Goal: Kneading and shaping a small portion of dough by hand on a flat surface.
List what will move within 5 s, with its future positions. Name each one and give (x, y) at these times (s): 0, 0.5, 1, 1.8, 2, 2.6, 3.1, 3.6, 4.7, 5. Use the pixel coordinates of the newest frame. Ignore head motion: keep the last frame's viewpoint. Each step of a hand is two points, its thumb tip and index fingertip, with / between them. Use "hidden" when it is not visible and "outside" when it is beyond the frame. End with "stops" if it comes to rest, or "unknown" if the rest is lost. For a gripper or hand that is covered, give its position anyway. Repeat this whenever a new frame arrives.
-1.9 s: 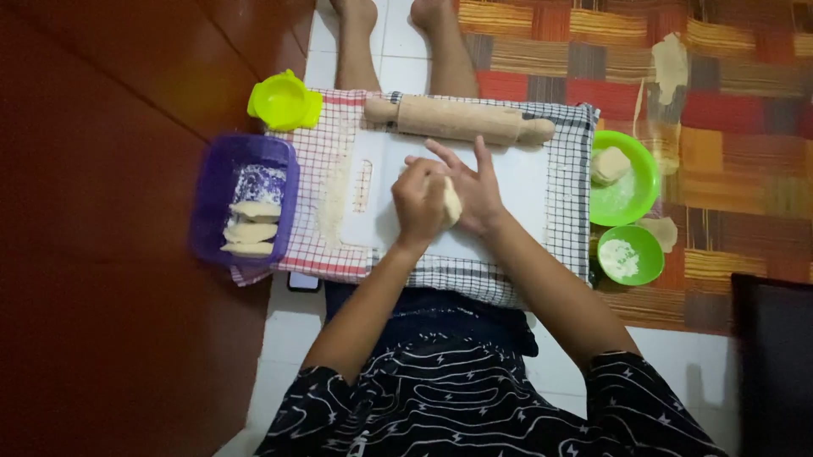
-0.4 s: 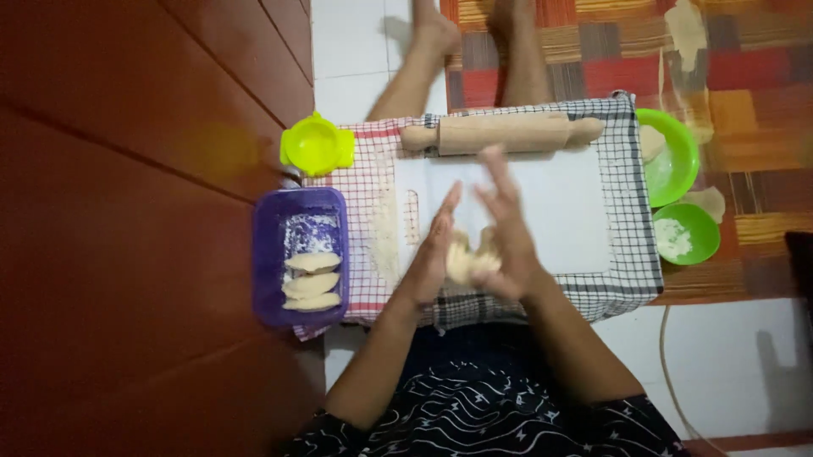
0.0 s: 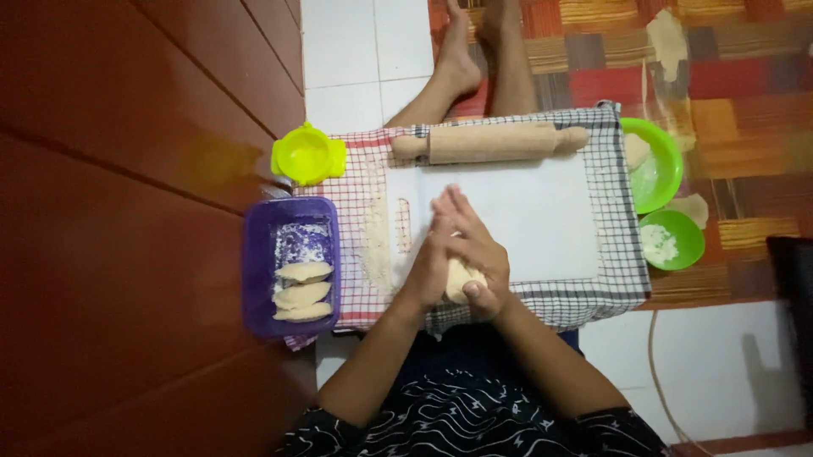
pale lump of dough: (462, 279) (489, 249) (456, 240) (468, 248) (474, 252) (470, 244) (460, 216) (464, 243) (472, 248) (497, 234)
left hand: (442, 217)/(462, 198) (457, 258)/(446, 221) (456, 246)/(441, 224) (444, 220)/(454, 241) (460, 257)/(475, 219) (422, 213)/(440, 201) (470, 230)/(439, 208) (445, 222)/(458, 228) (463, 211)/(420, 173) (460, 252)/(454, 214)
right hand: (462, 294)/(426, 235) (548, 198)/(499, 225) (480, 212)/(466, 192) (517, 196)/(480, 230) (500, 200)/(486, 153) (506, 202)/(461, 228) (507, 192)/(481, 182) (499, 206)/(464, 230) (485, 215)/(453, 227) (556, 192)/(506, 216)

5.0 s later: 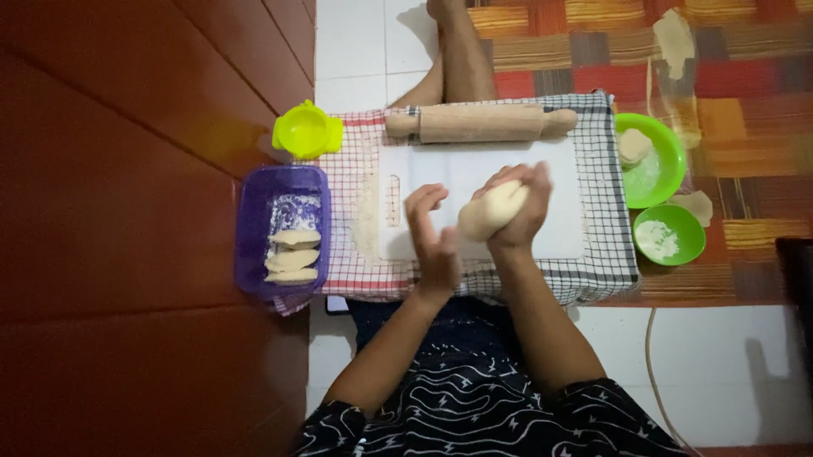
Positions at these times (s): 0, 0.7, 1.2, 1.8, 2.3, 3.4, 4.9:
pale lump of dough: (490, 211) (459, 207) (465, 216) (452, 225) (475, 235) (456, 186) (462, 213)
left hand: (453, 226)/(448, 190) (457, 236)/(439, 174) (440, 217)/(462, 193) (417, 197)/(452, 209) (436, 254)/(477, 175) (454, 185)/(436, 173) (419, 189)/(449, 180)
right hand: (550, 168)/(500, 192) (482, 178)/(450, 164) (520, 178)/(473, 203) (499, 184)/(465, 212) (472, 208)/(501, 118) (493, 156)/(485, 142) (491, 173)/(457, 190)

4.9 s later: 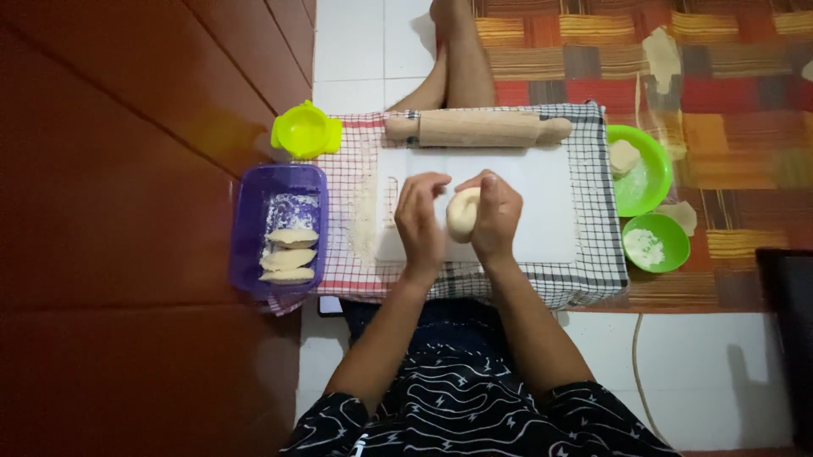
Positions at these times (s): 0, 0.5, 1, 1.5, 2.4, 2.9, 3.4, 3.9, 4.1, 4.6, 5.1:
pale lump of dough: (462, 213) (436, 195) (471, 214) (472, 223) (471, 184) (456, 201) (455, 222) (452, 230) (448, 224) (461, 184) (470, 178)
left hand: (421, 188)/(450, 180) (426, 192)/(415, 167) (461, 193)/(467, 195) (442, 207)/(474, 208) (486, 206)/(445, 172) (455, 194)/(440, 182) (432, 190)/(444, 210) (438, 186)/(427, 130) (428, 166)/(400, 144) (476, 202)/(443, 170) (460, 182)/(453, 151)
right hand: (492, 174)/(457, 190) (520, 164)/(483, 146) (524, 180)/(474, 200) (514, 201)/(508, 116) (554, 159)/(479, 144) (499, 162)/(468, 174) (513, 174)/(471, 206) (468, 200)/(437, 162) (470, 191)/(433, 201) (535, 170)/(476, 134) (471, 174)/(473, 142)

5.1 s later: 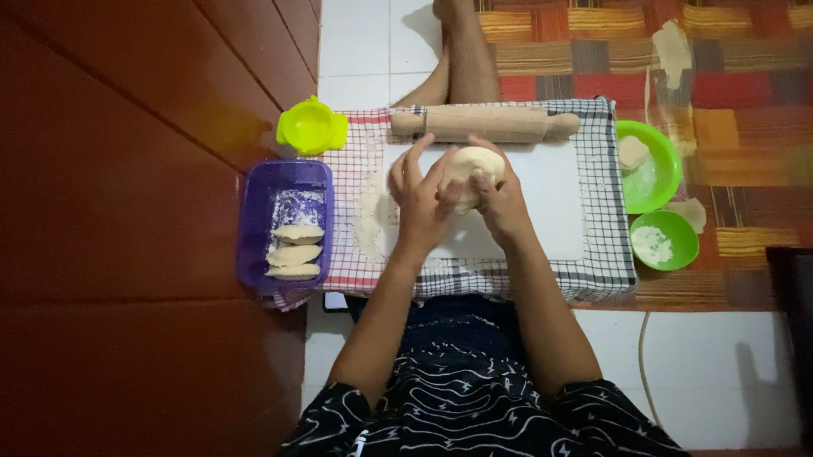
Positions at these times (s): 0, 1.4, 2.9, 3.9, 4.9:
pale lump of dough: (474, 174) (449, 189) (462, 188) (458, 182) (455, 181)
left hand: (463, 178)/(457, 147) (443, 171)/(449, 164) (425, 176)/(473, 152) (448, 176)/(432, 124) (469, 190)/(456, 157)
right hand: (475, 170)/(477, 138) (494, 175)/(456, 145) (453, 189)/(460, 180) (455, 186)/(460, 154) (462, 200)/(478, 137)

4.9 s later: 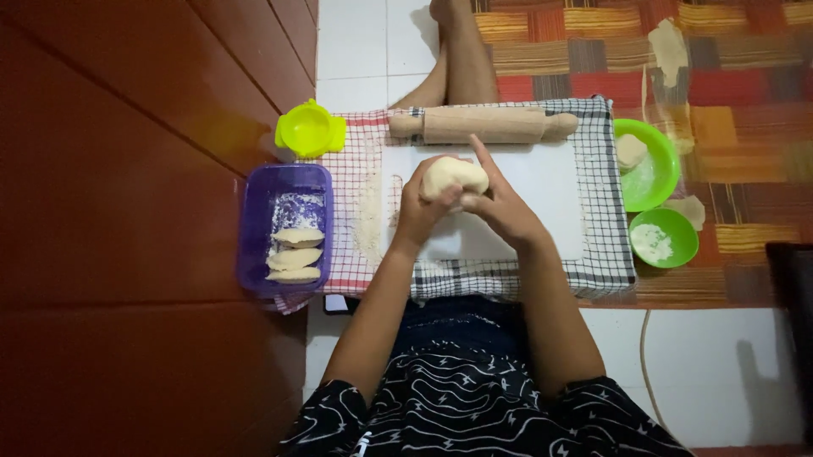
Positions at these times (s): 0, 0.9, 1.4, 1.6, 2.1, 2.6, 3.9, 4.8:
pale lump of dough: (455, 182) (446, 177) (446, 176) (450, 179) (456, 187) (454, 181) (440, 196) (439, 182)
left hand: (468, 190)/(456, 157) (452, 202)/(460, 142) (464, 176)/(463, 162) (468, 178)/(470, 166) (474, 196)/(468, 151) (425, 174)/(446, 136) (417, 163)/(451, 156) (408, 157)/(436, 137)
right hand: (462, 200)/(477, 138) (463, 193)/(452, 179) (457, 192)/(447, 181) (462, 190)/(451, 183) (458, 188)/(456, 181) (446, 204)/(451, 174) (459, 203)/(451, 165) (462, 202)/(447, 169)

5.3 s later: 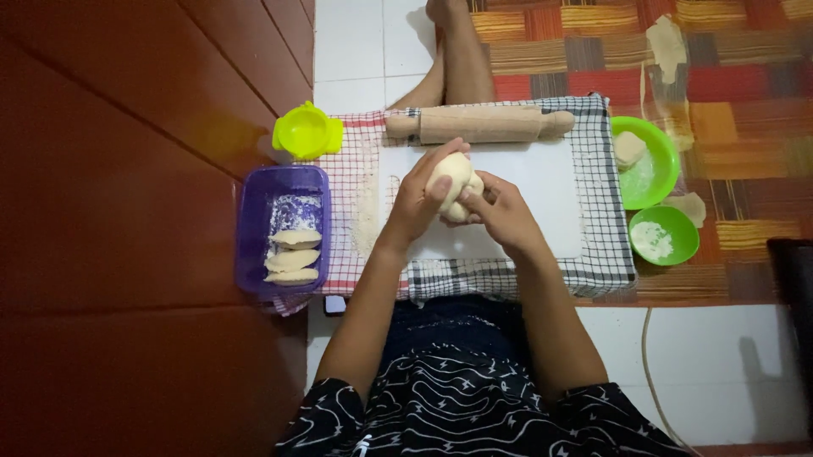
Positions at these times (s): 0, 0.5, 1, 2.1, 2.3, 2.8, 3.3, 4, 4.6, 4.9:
pale lump of dough: (455, 185) (460, 190) (452, 184) (498, 199) (491, 205) (445, 197) (452, 211) (462, 221) (457, 221) (471, 215)
left hand: (452, 181)/(460, 140) (468, 236)/(467, 143) (416, 172)/(437, 133) (510, 256)/(489, 171) (441, 211)/(451, 167) (405, 188)/(432, 185) (422, 200)/(428, 183) (429, 214)/(457, 170) (464, 171)/(453, 136) (391, 164)/(424, 140)
right hand: (459, 194)/(455, 176) (459, 191)/(454, 181) (454, 194)/(457, 170) (533, 171)/(502, 185) (544, 170)/(497, 185) (463, 174)/(466, 152) (498, 168)/(463, 193) (477, 184)/(459, 128) (473, 189)/(443, 198) (517, 177)/(469, 196)

